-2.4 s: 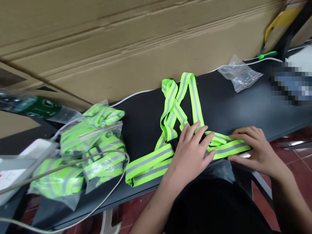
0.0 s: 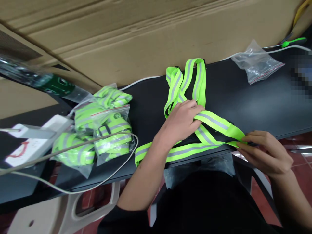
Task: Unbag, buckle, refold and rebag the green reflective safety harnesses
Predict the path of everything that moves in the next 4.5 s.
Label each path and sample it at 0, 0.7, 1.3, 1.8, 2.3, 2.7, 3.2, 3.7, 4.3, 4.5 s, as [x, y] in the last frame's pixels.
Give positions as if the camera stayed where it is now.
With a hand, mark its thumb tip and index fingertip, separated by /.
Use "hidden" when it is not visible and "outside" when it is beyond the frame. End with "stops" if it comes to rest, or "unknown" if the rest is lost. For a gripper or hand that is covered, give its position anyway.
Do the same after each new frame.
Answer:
green reflective safety harness: [188, 117] [184, 116] [180, 116] [179, 115] [180, 116] [179, 120] [179, 119] stops
left hand: [196, 117]/[205, 113] [204, 125]/[210, 117] [216, 133]/[209, 119] [209, 136]/[207, 119] [215, 152]/[210, 128] [212, 150]/[206, 128] [177, 143]/[174, 132] [170, 138]/[171, 129] [174, 140]/[175, 128] [174, 139]/[174, 127]
right hand: [238, 146]/[236, 147] [225, 142]/[224, 130] [238, 137]/[239, 129] [226, 148]/[223, 137] [222, 132]/[219, 121] [204, 125]/[196, 114] [192, 137]/[188, 124] [198, 134]/[191, 128] stops

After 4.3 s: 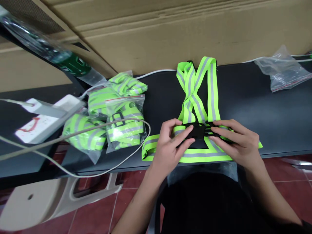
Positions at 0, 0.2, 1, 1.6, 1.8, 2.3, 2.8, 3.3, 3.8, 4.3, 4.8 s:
left hand: [190, 138]/[195, 126] [189, 137]/[195, 125] [191, 138]/[195, 129] [208, 144]/[204, 131] [224, 155]/[215, 130] [215, 143]/[212, 123] [217, 155]/[211, 125] [203, 141]/[216, 124] [205, 139]/[214, 122] [219, 147]/[217, 124] [210, 140]/[210, 121]
right hand: [214, 137]/[210, 130] [216, 136]/[212, 129] [214, 140]/[209, 133] [214, 137]/[208, 124] [264, 131]/[262, 120] [241, 147]/[249, 139] [242, 141]/[250, 135] [243, 135]/[248, 139] [229, 136]/[241, 131] [235, 131]/[245, 122] [243, 141]/[244, 131]

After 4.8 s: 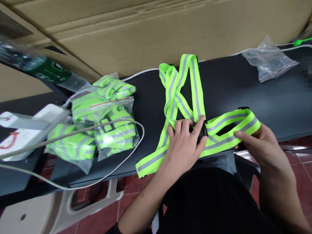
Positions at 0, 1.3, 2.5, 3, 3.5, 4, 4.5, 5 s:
green reflective safety harness: [186, 114] [187, 116] [183, 119] [183, 120] [184, 118] stops
left hand: [204, 135]/[203, 116] [215, 152]/[206, 119] [198, 164]/[205, 157] [202, 153]/[202, 142] [199, 148]/[203, 138] [198, 150]/[205, 138] [173, 161]/[166, 145] [155, 176]/[145, 161]
right hand: [235, 132]/[236, 123] [233, 135]/[248, 124] [194, 140]/[199, 142] [211, 152]/[199, 145] [220, 148]/[216, 143] [217, 145]/[213, 141] [214, 143]/[203, 136] [214, 142]/[203, 136]

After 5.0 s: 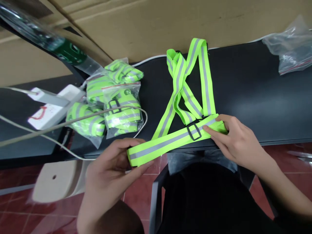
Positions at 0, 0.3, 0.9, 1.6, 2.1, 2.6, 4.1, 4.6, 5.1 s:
green reflective safety harness: [188, 107] [194, 107] [195, 99] [191, 100] [188, 103] [188, 105] [194, 107] [200, 103] [202, 103]
left hand: [152, 159]/[144, 143] [185, 149]/[165, 113] [221, 126]/[216, 112] [210, 131]/[219, 107] [188, 137]/[188, 128] [187, 138]/[187, 131] [188, 125]/[191, 122] [188, 113]/[185, 108] [195, 118]/[189, 96]
right hand: [216, 136]/[205, 128] [215, 137]/[205, 126] [217, 140]/[212, 137] [219, 138]/[211, 131] [217, 134]/[211, 128] [214, 136]/[212, 133] [205, 127]/[207, 125] [204, 118]/[213, 104] [206, 117]/[208, 107]

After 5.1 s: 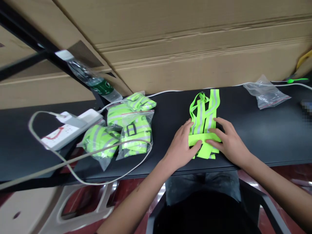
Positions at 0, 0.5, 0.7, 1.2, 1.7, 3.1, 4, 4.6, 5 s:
green reflective safety harness: [204, 128] [200, 129] [199, 126] [197, 128] [195, 127] [191, 125] [199, 128] [202, 142] [204, 136]
left hand: [199, 141]/[194, 123] [201, 104]/[193, 100] [193, 95]/[190, 93] [180, 88]/[186, 87] [180, 89]/[179, 85] [172, 77]/[167, 69] [198, 110]/[197, 110] [201, 144]/[199, 129] [200, 167]/[201, 141]
right hand: [208, 140]/[209, 131] [207, 141]/[204, 132] [206, 141]/[204, 132] [206, 142]/[204, 134] [206, 142]/[204, 132] [206, 143]/[203, 135] [194, 167]/[199, 145] [204, 172]/[198, 165] [206, 153]/[203, 153]

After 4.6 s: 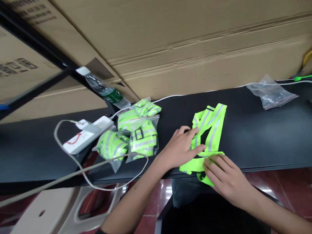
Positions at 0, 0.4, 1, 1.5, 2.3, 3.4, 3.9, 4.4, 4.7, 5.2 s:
green reflective safety harness: [206, 144] [207, 138] [202, 129] [199, 131] [203, 122] [203, 121] [203, 120] [204, 122] [211, 119] [245, 133]
left hand: [204, 146]/[202, 131] [203, 169]/[205, 143] [203, 133]/[198, 131] [201, 150]/[197, 138] [199, 117]/[194, 125] [196, 118]/[193, 125] [197, 110]/[193, 109] [191, 112]/[192, 114] [194, 111]/[195, 115] [253, 107]/[264, 97]
right hand: [208, 174]/[202, 167] [209, 156]/[206, 155] [209, 134]/[207, 125] [210, 148]/[209, 135] [207, 122]/[210, 123] [205, 121]/[210, 119] [203, 108]/[205, 105] [196, 129]/[191, 118] [205, 125]/[203, 116] [236, 137]/[238, 128]

